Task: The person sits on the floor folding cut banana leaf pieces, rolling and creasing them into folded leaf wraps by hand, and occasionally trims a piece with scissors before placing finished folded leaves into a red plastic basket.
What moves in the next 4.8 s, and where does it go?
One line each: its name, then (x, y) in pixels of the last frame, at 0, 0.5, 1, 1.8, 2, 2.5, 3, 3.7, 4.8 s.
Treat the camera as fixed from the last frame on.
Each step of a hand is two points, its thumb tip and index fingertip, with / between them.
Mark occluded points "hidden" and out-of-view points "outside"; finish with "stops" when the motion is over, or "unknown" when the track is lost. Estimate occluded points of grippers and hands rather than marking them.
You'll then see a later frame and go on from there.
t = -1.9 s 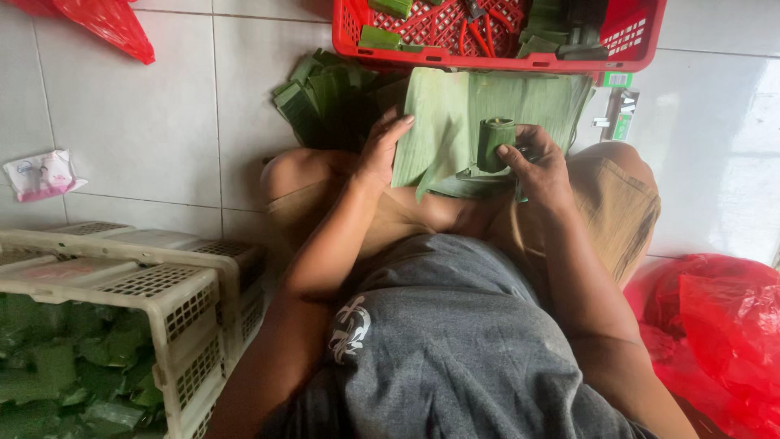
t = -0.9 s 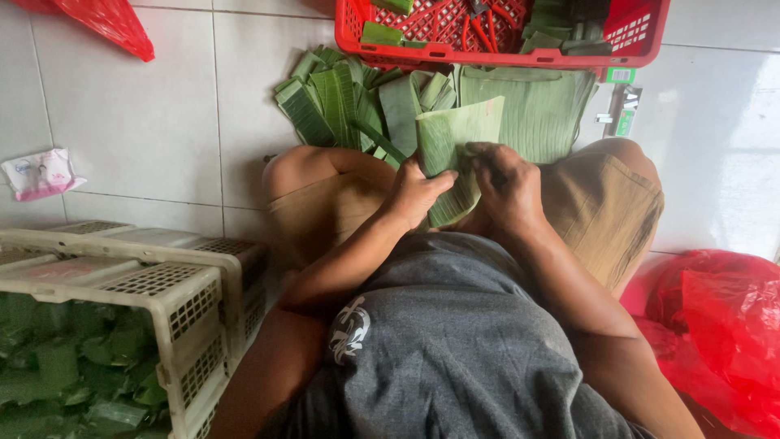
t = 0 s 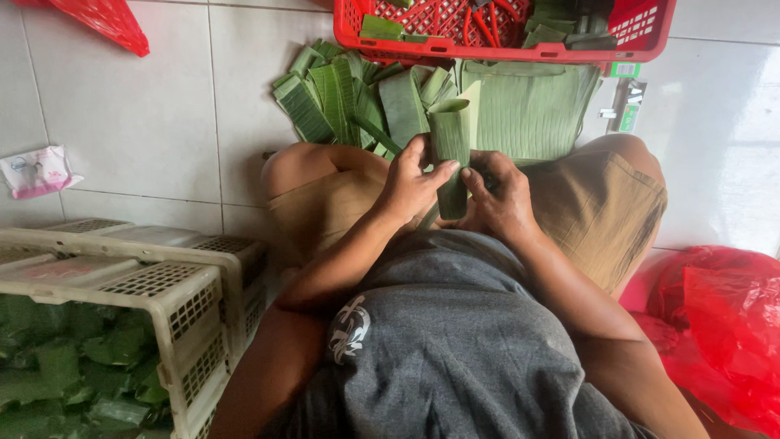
large banana leaf sheet: (451, 156) (448, 178) (447, 193) (440, 214) (444, 213) (443, 216) (431, 200) (423, 203) (433, 147)
small green stapler: hidden hidden hidden hidden hidden hidden (470, 210) (462, 180) (500, 139)
left hand: (454, 165)/(448, 142) (456, 184)/(462, 149) (458, 193)/(450, 155) (438, 172)/(442, 166) (440, 172)/(427, 154) (446, 177)/(440, 171) (431, 150)/(444, 168) (445, 157)/(441, 156) (377, 113)/(433, 114)
right hand: (466, 174)/(471, 156) (471, 161)/(474, 156) (464, 163)/(464, 161) (451, 184)/(456, 172) (461, 178)/(463, 172) (460, 177)/(459, 170) (466, 172)/(459, 172) (449, 194)/(462, 156) (480, 144)/(486, 107)

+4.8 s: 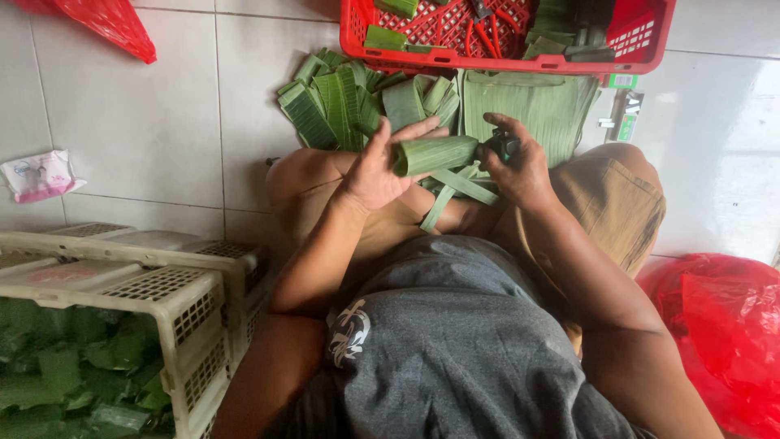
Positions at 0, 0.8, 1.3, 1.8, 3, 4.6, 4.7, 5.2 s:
large banana leaf sheet: (436, 155) (451, 211) (449, 231) (451, 232) (437, 201) hidden hidden hidden
small green stapler: (501, 148) (489, 204) hidden hidden (469, 181) (480, 173) stops
left hand: (381, 121)/(436, 122) (446, 191)/(447, 175) (450, 205)/(456, 199) (455, 220)/(445, 195) (443, 156)/(445, 166) unknown
right hand: (482, 152)/(488, 116) (461, 192)/(467, 181) (470, 212)/(465, 195) (467, 217)/(464, 206) (459, 191)/(468, 154) (463, 178)/(480, 158) stops

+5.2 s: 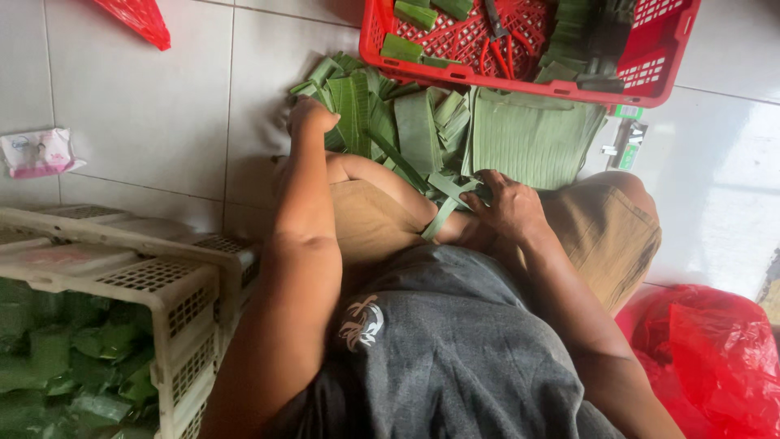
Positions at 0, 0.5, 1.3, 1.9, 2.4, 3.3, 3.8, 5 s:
banana leaf strip: hidden hidden (392, 108) (447, 143) (443, 146) (450, 145) (445, 149) (433, 160)
left hand: (336, 114)/(306, 103) (335, 98)/(313, 80) (390, 109)/(390, 86) (424, 142)/(419, 156) (423, 151)/(428, 144) (432, 136)/(435, 145) (427, 137)/(434, 150) (441, 144)/(446, 145)
right hand: (465, 196)/(482, 175) (460, 193)/(476, 171) (469, 155)/(470, 158) (465, 135)/(463, 144) (460, 139)/(456, 144) (467, 140)/(465, 140) (467, 140)/(459, 145) (399, 78)/(401, 60)

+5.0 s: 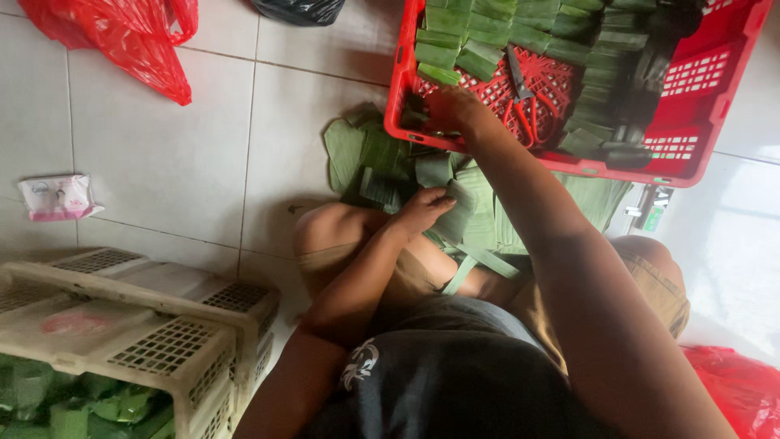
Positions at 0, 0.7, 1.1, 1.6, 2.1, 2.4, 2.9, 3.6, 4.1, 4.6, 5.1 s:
small green stapler: hidden hidden hidden hidden hidden hidden hidden (556, 249) (554, 250) (519, 262) (507, 259)
banana leaf strip: (452, 213) (447, 198) (476, 241) (495, 251) (481, 246) (488, 243) (471, 253) (549, 200) (542, 204) hidden hidden
small folded banana leaf packet: (418, 110) (457, 169) (484, 212) hidden hidden hidden hidden hidden hidden hidden hidden
large banana leaf sheet: (583, 205) (583, 205) (583, 205) (583, 205) (583, 205) (583, 205) (583, 205) (583, 205) (547, 205) (519, 256) (491, 269)
left hand: (461, 199)/(466, 199) (439, 183)/(445, 180) (465, 209)/(470, 209) (481, 238)/(492, 227) (472, 229)/(479, 228) (461, 231)/(480, 222) (477, 259)/(477, 240) (502, 173)/(492, 164) (494, 171)/(488, 173) (469, 229)/(478, 217) (482, 253)/(483, 235)
right hand: (420, 133)/(422, 114) (471, 180)/(471, 156) (497, 241)/(500, 222) (511, 265)/(518, 261) (495, 279)/(501, 271) (493, 265)/(506, 246) (476, 277)/(485, 240) (552, 203)/(560, 188) (547, 208)/(555, 189) (511, 237)/(514, 223) (498, 246)/(494, 236)

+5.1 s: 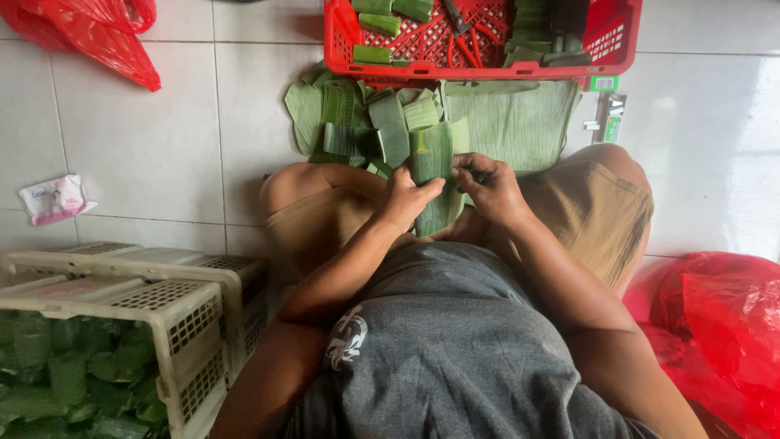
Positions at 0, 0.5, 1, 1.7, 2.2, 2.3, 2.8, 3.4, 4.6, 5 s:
small green stapler: (465, 181) (452, 180) hidden hidden (472, 211) (471, 211) hidden hidden hidden (458, 177)
large banana leaf sheet: (435, 174) (430, 170) (429, 191) (434, 207) (434, 219) (433, 220) (434, 221) (440, 217) (414, 225) (412, 217)
left hand: (442, 180)/(441, 164) (434, 169)/(428, 140) (427, 182)/(428, 157) (442, 195)/(436, 164) (430, 177)/(433, 170) (432, 183)/(431, 175) (434, 182)/(424, 165) (439, 175)/(450, 179) (435, 189)/(435, 185) (425, 177)/(426, 179)
right hand: (457, 173)/(452, 164) (433, 193)/(440, 163) (453, 176)/(452, 162) (453, 171)/(452, 167) (449, 172)/(451, 175) (451, 175)/(451, 175) (452, 185)/(453, 177) (459, 174)/(461, 173) (446, 208)/(457, 184) (446, 192)/(447, 161)

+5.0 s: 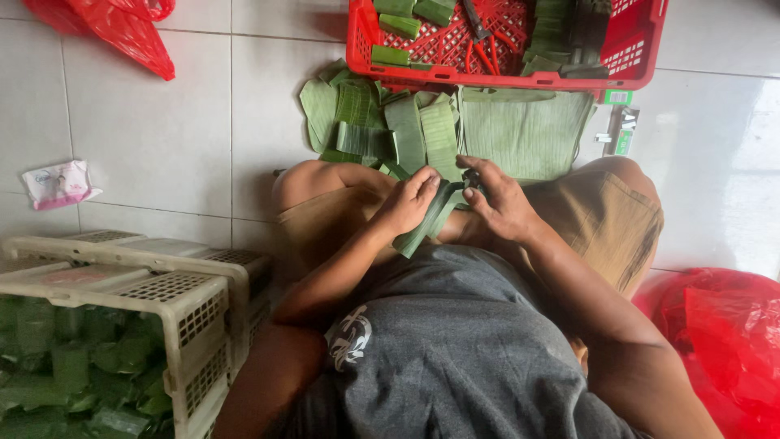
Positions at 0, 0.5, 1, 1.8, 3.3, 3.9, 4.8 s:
small green stapler: (473, 183) (503, 162) (502, 171) (484, 190) hidden (469, 204) (471, 197)
large banana leaf sheet: (428, 221) (446, 155) (458, 188) (459, 206) (443, 205) (433, 218) (424, 210)
left hand: (438, 180)/(438, 182) (422, 159)/(438, 144) (461, 176)/(460, 156) (446, 178)/(452, 170) (440, 167)/(456, 176) (445, 182)/(445, 186) (434, 176)/(435, 178)
right hand: (460, 197)/(463, 166) (482, 163)/(488, 141) (481, 172)/(485, 163) (457, 189)/(466, 161) (472, 175)/(472, 177) (456, 219)/(469, 179) (462, 205)/(465, 176)

